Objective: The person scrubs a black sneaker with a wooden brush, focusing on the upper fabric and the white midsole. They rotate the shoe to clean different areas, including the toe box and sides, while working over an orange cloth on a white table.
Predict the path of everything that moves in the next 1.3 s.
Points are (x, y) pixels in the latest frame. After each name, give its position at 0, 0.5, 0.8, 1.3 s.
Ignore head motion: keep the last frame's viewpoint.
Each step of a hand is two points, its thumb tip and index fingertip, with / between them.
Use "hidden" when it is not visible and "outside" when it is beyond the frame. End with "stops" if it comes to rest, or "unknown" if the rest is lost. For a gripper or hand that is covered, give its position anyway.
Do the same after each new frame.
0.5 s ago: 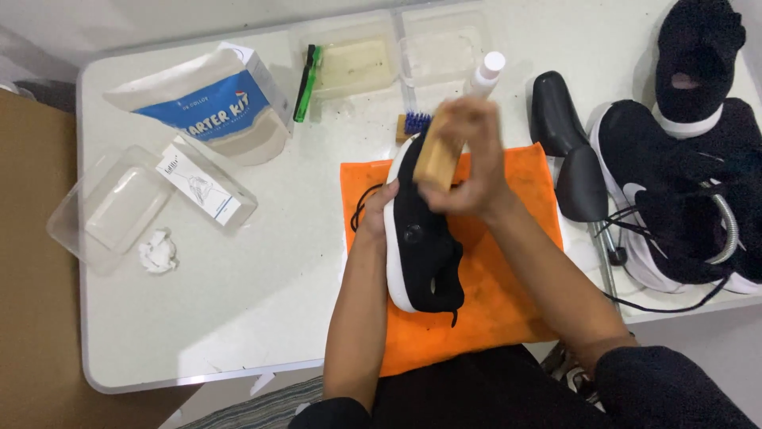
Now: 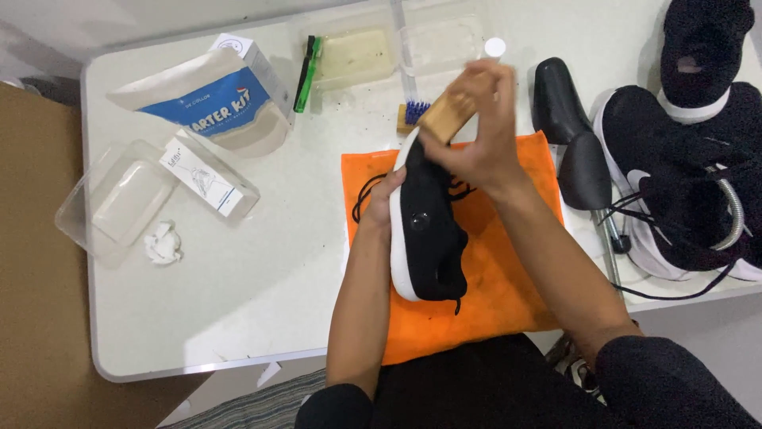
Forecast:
wooden shoe brush: (449, 113) (452, 108) (461, 95) (445, 120)
right hand: (422, 126)/(448, 90) (422, 132)/(454, 84) (432, 123)/(462, 76) (421, 144)/(439, 93)

